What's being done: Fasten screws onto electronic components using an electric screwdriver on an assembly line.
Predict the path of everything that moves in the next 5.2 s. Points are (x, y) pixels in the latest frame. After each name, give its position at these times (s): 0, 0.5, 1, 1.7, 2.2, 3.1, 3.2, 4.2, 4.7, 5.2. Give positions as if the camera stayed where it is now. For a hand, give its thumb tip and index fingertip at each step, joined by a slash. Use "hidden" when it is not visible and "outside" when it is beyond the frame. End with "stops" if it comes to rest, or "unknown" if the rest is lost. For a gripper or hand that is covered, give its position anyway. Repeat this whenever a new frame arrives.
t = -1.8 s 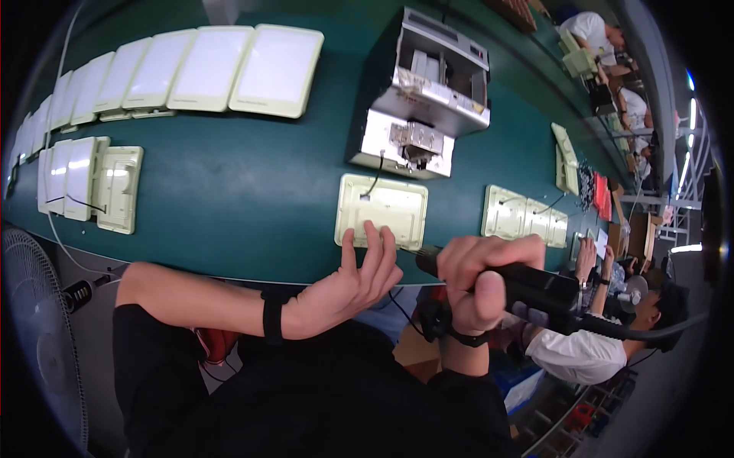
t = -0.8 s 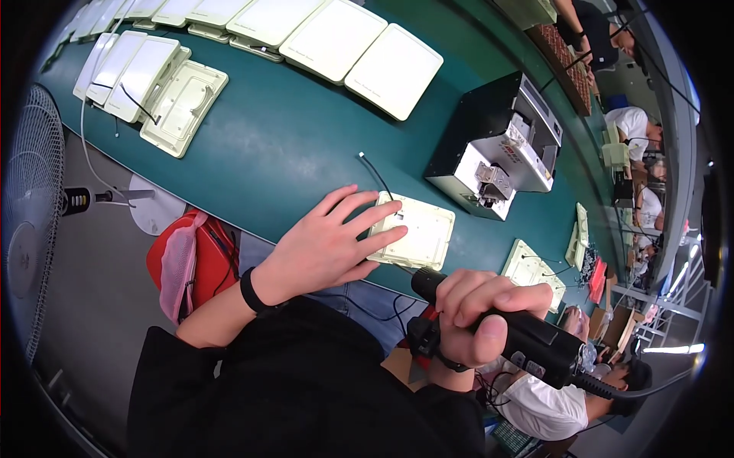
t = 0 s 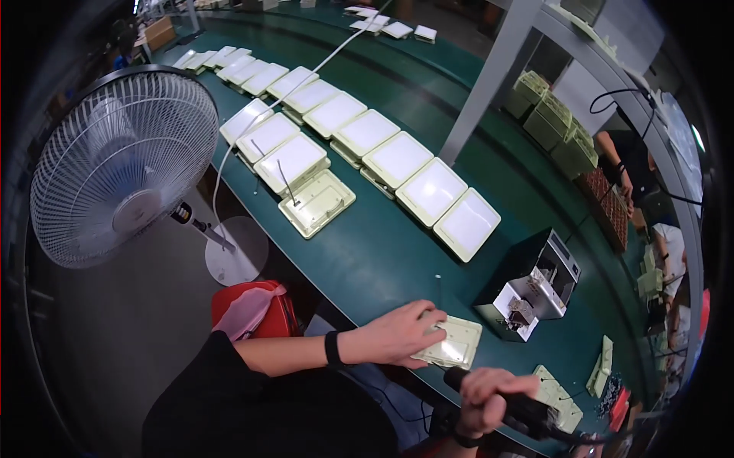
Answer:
black electric screwdriver: (507, 404) (525, 420) (528, 417) outside (591, 430) (585, 335) (583, 323) (537, 338) (567, 349) (564, 344)
pale green lamp panel with wire: (450, 341) (366, 245) (314, 187) (326, 194) stops
pale green lamp panel with wire: (550, 392) (550, 392) (550, 392) (550, 392) (476, 361) (459, 356) (457, 358) (456, 353) stops
left hand: (421, 361)/(443, 332) (351, 269)/(344, 246) (283, 180)/(281, 189) (494, 428)/(520, 416) (438, 394)/(467, 380) (433, 394)/(446, 380) (433, 395)/(447, 380) (420, 380)/(448, 377) (432, 385)/(452, 374) (428, 374)/(450, 372)
right hand: (496, 399)/(509, 387) (526, 422)/(534, 404) (529, 417)/(535, 400) outside (587, 431)/(601, 415) (600, 318)/(607, 316) (592, 309)/(597, 306) (522, 321)/(536, 319) (569, 345)/(582, 336) (568, 331)/(578, 326)

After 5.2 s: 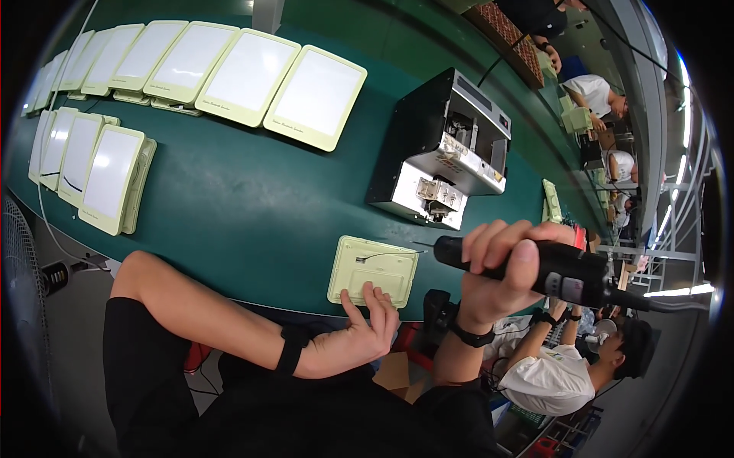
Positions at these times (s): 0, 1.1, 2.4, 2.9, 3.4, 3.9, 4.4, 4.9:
black electric screwdriver: (528, 266) (504, 280) (508, 301) (568, 268) (482, 297) (468, 301) (460, 299) (553, 255)
pale green lamp panel with wire: (373, 273) (372, 271) (370, 258) (394, 261) (390, 256) (389, 257) (388, 255) (377, 245)
left hand: (354, 304)/(379, 292) (361, 313)/(376, 291) (363, 306)/(374, 279) (377, 304)/(399, 278) (376, 309)/(396, 285) (374, 307)/(380, 287) (370, 307)/(387, 284) (363, 294)/(385, 268)
right hand: (531, 247)/(542, 232) (494, 264)/(509, 252) (500, 282)/(513, 275) (578, 241)/(588, 230) (473, 294)/(494, 262) (434, 293)/(463, 266) (438, 292)/(467, 263) (562, 235)/(569, 218)

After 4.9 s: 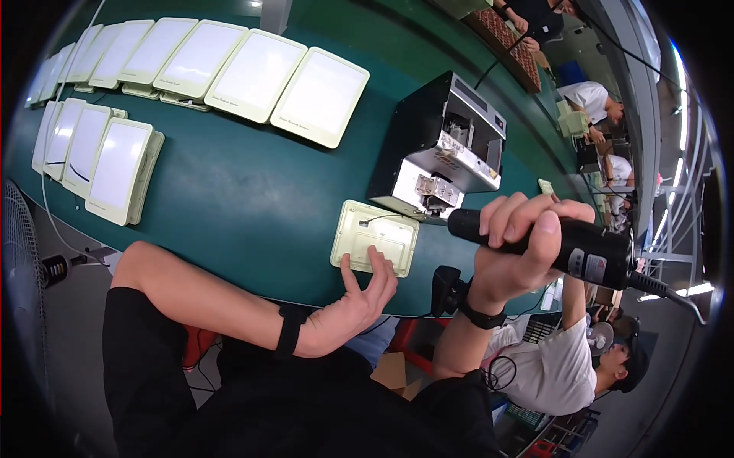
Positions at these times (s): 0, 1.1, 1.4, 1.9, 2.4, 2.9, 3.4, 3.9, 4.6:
black electric screwdriver: (545, 242) (489, 317) (487, 314) (547, 233) (453, 350) (413, 358) (421, 356) (484, 366) (499, 350)
pale green lamp panel with wire: (375, 239) (375, 238) (385, 237) (356, 252) (340, 252) (339, 254) (338, 261) (177, 185) (110, 160)
left hand: (362, 288)/(383, 262) (364, 302)/(367, 270) (354, 279)/(375, 249) (331, 282)/(348, 225) (321, 292)/(321, 225) (322, 295)/(320, 229) (320, 294)/(310, 236) (196, 215)/(153, 181) (238, 231)/(243, 190)
right hand: (553, 222)/(559, 206) (473, 305)/(487, 293) (468, 299)/(481, 285) (555, 211)/(567, 204) (451, 363)/(474, 328) (385, 372)/(418, 331) (410, 369)/(431, 330) (486, 380)/(494, 346) (503, 360)/(506, 332)

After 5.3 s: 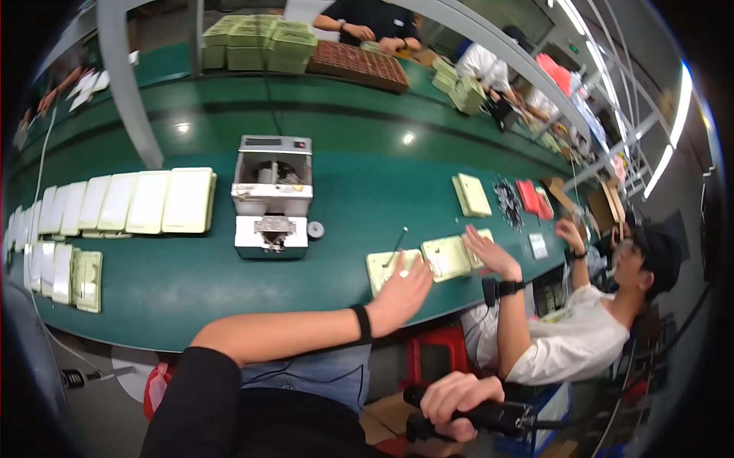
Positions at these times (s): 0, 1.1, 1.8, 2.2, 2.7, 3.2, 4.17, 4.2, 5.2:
black electric screwdriver: (476, 410) hidden (457, 362) (287, 215) (260, 261) (250, 264) (280, 213) (282, 218) (296, 247)
pale green lamp panel with wire: (392, 273) (398, 252) (303, 280) (278, 302) (271, 317) (268, 317) (268, 307) stops
pale green lamp panel with wire: (446, 258) (435, 251) (357, 281) stops
pale green lamp panel with wire: (479, 247) (472, 249) (426, 269) stops
left hand: (418, 301)/(432, 273) (455, 291)/(463, 265) (315, 336)/(320, 313) (279, 347)/(284, 320) (263, 354)/(276, 335) (260, 352)/(278, 332) (273, 343)/(279, 319) (273, 343)/(279, 319) (271, 347)/(269, 329)
right hand: (454, 423)/(468, 400) (493, 403)/(491, 394) (481, 386)/(494, 344) (260, 207)/(301, 186) (255, 252)/(276, 232) (237, 260)/(261, 247) (277, 185)/(285, 175) (278, 193)/(287, 181) (272, 240)/(290, 230)

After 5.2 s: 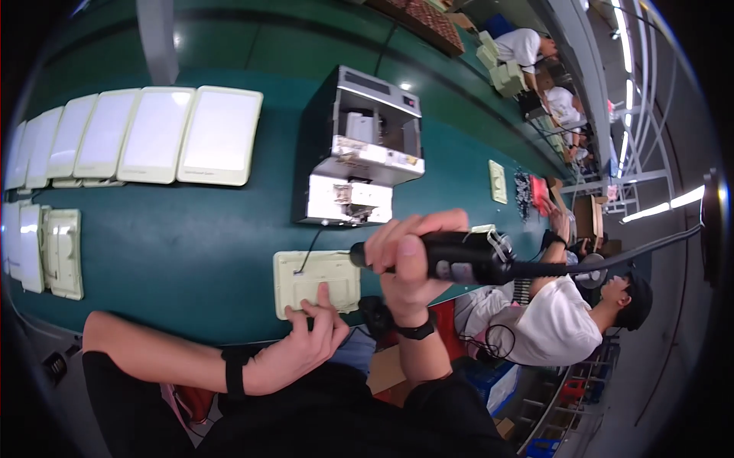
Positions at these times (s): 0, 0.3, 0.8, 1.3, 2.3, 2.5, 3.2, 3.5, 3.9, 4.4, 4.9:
black electric screwdriver: (442, 255) (495, 230) (469, 298) (458, 294) (377, 320) (352, 318) (333, 320) (485, 287) (473, 315) (440, 333) (442, 326)
pale green lamp panel with wire: (318, 284) (316, 277) (313, 276) (317, 276) (314, 269) stops
left hand: (316, 327)/(317, 308) (321, 320)/(320, 304) (317, 320)/(318, 306) (315, 320)/(316, 308) (324, 321)/(344, 295) (327, 327)/(335, 303) (319, 320)/(327, 299) (323, 325)/(341, 304) (321, 329)/(316, 322) (319, 326)/(315, 324) (319, 326)/(315, 317)
right hand: (408, 240)/(427, 228) (496, 202)/(505, 187) (464, 278)/(474, 258) (442, 273)/(454, 266) (374, 337)/(397, 284) (339, 346)/(363, 291) (308, 347)/(334, 298) (504, 282)/(510, 257) (480, 311)/(485, 285) (426, 332)/(440, 308) (441, 331)/(455, 301)

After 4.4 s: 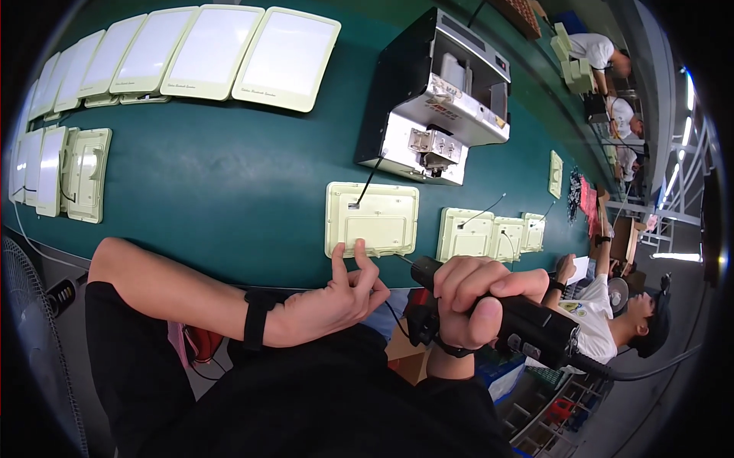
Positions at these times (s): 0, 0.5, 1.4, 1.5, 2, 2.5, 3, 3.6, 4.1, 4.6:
black electric screwdriver: (501, 311) (510, 304) (477, 331) (464, 327) (452, 331) (513, 328) (515, 337) (584, 388) (577, 213) (511, 264)
pale green lamp panel with wire: (372, 220) (368, 218) (368, 222) (367, 224) (364, 226) (187, 242) (75, 172) stops
pale green lamp panel with wire: (464, 235) (464, 235) (464, 235) (464, 235) (464, 235) (464, 235) (464, 235) (453, 234) (376, 250) (370, 250)
left hand: (356, 280)/(353, 277) (356, 280)/(355, 269) (310, 249)/(307, 236) (311, 250)/(308, 242) (323, 254)/(340, 223) (173, 261)/(170, 245) (70, 208)/(83, 231) (432, 281)/(465, 256) (364, 287)/(385, 259) (363, 286)/(387, 257)
right hand: (489, 308)/(504, 284) (512, 309)/(525, 279) (471, 333)/(490, 297) (456, 330)/(478, 294) (413, 327)/(443, 289) (527, 333)/(530, 308) (528, 340)/(532, 313) (592, 420)/(608, 389) (581, 179)/(592, 158) (509, 253)/(525, 222)

